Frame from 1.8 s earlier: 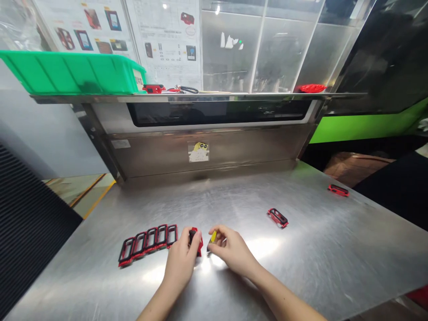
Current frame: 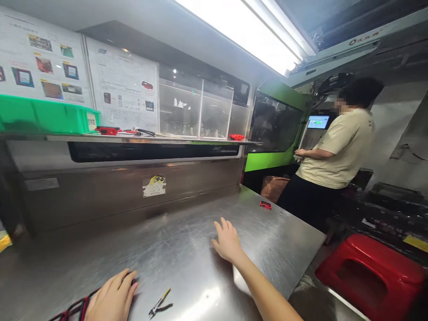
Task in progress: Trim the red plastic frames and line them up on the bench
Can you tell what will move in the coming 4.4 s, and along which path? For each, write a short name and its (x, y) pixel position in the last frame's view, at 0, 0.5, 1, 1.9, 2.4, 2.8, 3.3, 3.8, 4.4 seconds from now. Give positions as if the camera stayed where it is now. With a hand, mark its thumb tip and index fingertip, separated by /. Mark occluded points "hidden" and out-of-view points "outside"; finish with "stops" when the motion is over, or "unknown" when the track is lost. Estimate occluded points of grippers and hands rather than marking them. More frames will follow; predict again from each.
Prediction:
red and black plastic frame: hidden (207, 240) (159, 281) (153, 303) (158, 294) (156, 292) (157, 293) stops
right hand: (215, 241)/(212, 226) (205, 244)/(201, 235) (151, 303)/(150, 273) outside/(151, 285) outside/(153, 283) (152, 315)/(148, 314) (154, 306)/outside (153, 306)/outside (154, 310)/outside

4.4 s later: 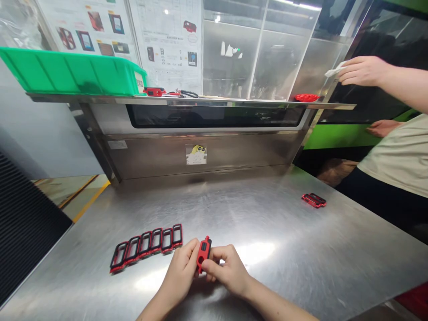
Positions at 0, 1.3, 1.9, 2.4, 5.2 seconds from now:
red and black plastic frame: (203, 254) (202, 256) (213, 274) (212, 278) hidden
left hand: (206, 247)/(199, 265) (207, 249)/(200, 264) (199, 260)/(213, 258) (203, 262)/(218, 262) unknown
right hand: (199, 263)/(205, 277) (202, 258)/(213, 273) (219, 264)/(216, 252) (219, 267)/(216, 258) (330, 194)/(333, 193)

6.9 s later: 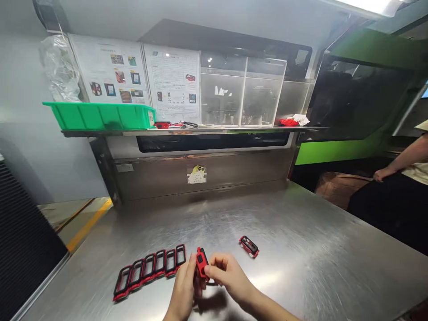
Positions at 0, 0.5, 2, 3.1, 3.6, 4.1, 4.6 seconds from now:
red and black plastic frame: (201, 266) (206, 275) (210, 279) (210, 263) (211, 263) (207, 270) (208, 270)
left hand: (198, 254)/(204, 279) (202, 257)/(208, 284) (208, 265)/(210, 292) (204, 253)/(201, 281) (205, 263)/(206, 284) (203, 250)/(201, 279) (205, 250)/(206, 281)
right hand: (202, 267)/(210, 277) (207, 283)/(215, 293) (213, 263)/(217, 280) (211, 268)/(213, 279) (215, 261)/(213, 277) (212, 262)/(205, 267) (210, 259)/(208, 273)

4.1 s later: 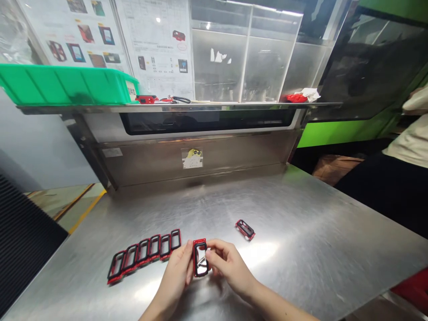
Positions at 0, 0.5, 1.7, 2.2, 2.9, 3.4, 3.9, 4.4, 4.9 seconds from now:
red and black plastic frame: (200, 258) (201, 257) (198, 260) (200, 260) (195, 262) (187, 256) (190, 259) (192, 260) (193, 261)
yellow-handled cutting pliers: (201, 262) (201, 262) (201, 262) (201, 262) (201, 262) (200, 263) (203, 253) (200, 261) (197, 266)
left hand: (195, 239)/(194, 266) (197, 238)/(199, 267) (200, 241)/(198, 263) (200, 244)/(199, 266) (195, 239)/(200, 268) (188, 235)/(197, 255) (191, 236)/(196, 260) (192, 237)/(196, 264) (195, 237)/(196, 264)
right hand: (204, 251)/(198, 254) (203, 247)/(202, 259) (203, 254)/(203, 262) (203, 250)/(206, 264) (205, 246)/(204, 256) (211, 267)/(207, 261) (206, 257)/(203, 242) (203, 269)/(201, 256) (199, 274)/(195, 263)

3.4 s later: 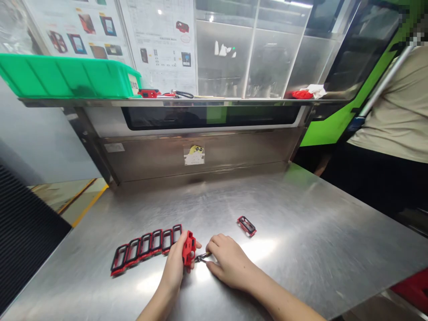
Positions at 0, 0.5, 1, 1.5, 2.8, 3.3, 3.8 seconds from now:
red and black plastic frame: (189, 251) (192, 254) (194, 254) (195, 256) (193, 255) (193, 256) (204, 266)
yellow-handled cutting pliers: (203, 258) (206, 249) (202, 256) (200, 260) (209, 244) (208, 265) (208, 265)
left hand: (190, 230)/(199, 250) (194, 232)/(198, 255) (194, 233)/(197, 259) (198, 232)/(198, 259) (193, 232)/(199, 259) (193, 233)/(197, 257) (204, 241)/(210, 270)
right hand: (212, 262)/(208, 256) (208, 252)/(205, 238) (205, 264)/(203, 252) (201, 269)/(197, 258) (210, 245)/(210, 237) (211, 248)/(203, 235) (208, 256)/(197, 257)

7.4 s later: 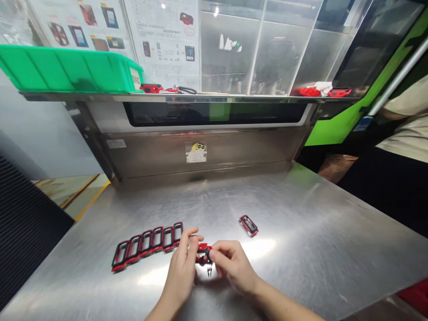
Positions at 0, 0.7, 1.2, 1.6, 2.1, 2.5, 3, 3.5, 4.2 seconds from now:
red and black plastic frame: (249, 225) (249, 225) (249, 225) (249, 225) (249, 225) (249, 225) (249, 225) (243, 218) (204, 247)
red and black plastic frame: (203, 253) (208, 244) (205, 243) (207, 241) (204, 241) (209, 243) (191, 235) (193, 227) (184, 230)
left hand: (197, 237)/(201, 237) (198, 236)/(202, 254) (200, 232)/(198, 249) (197, 234)/(198, 251) (194, 234)/(199, 246) (207, 252)/(207, 237) (193, 232)/(186, 232) (192, 239)/(198, 228) (193, 236)/(199, 247)
right hand: (207, 252)/(207, 266) (218, 232)/(214, 243) (215, 231)/(218, 246) (215, 230)/(217, 244) (216, 238)/(214, 249) (215, 233)/(216, 246) (210, 239)/(207, 231) (238, 226)/(232, 210) (204, 254)/(204, 225)

